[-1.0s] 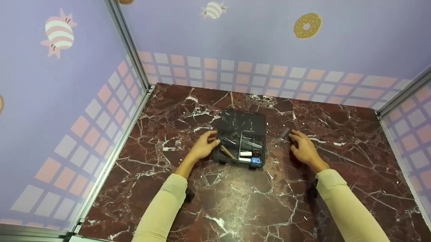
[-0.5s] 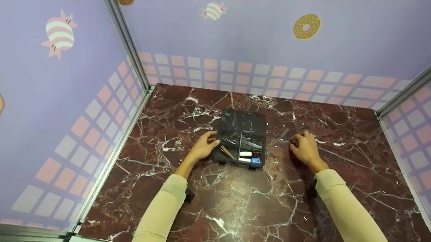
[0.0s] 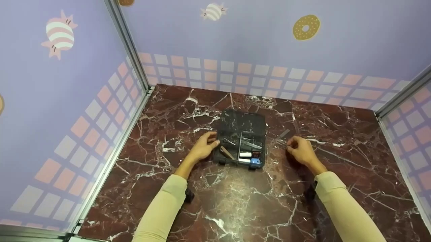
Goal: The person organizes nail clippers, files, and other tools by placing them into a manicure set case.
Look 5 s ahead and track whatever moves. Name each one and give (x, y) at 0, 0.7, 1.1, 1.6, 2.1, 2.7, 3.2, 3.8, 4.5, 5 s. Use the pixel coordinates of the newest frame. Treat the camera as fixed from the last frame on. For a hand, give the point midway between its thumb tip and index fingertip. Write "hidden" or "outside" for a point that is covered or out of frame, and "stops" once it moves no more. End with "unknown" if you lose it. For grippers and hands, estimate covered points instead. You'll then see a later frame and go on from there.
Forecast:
slim silver manicure tool: (281, 142) (255, 139) (249, 140) (250, 142) (250, 142) (250, 142) (250, 142) (250, 142) (250, 142) hidden
flat gray metal nail file: (284, 134) (284, 134) (284, 134) (284, 134) (284, 134) (284, 135) (275, 138) (273, 135) (260, 129) (251, 137)
right hand: (286, 144) (259, 139) (253, 139) (264, 130) (275, 126) (277, 133) (276, 138) (278, 136) (263, 131) (255, 138)

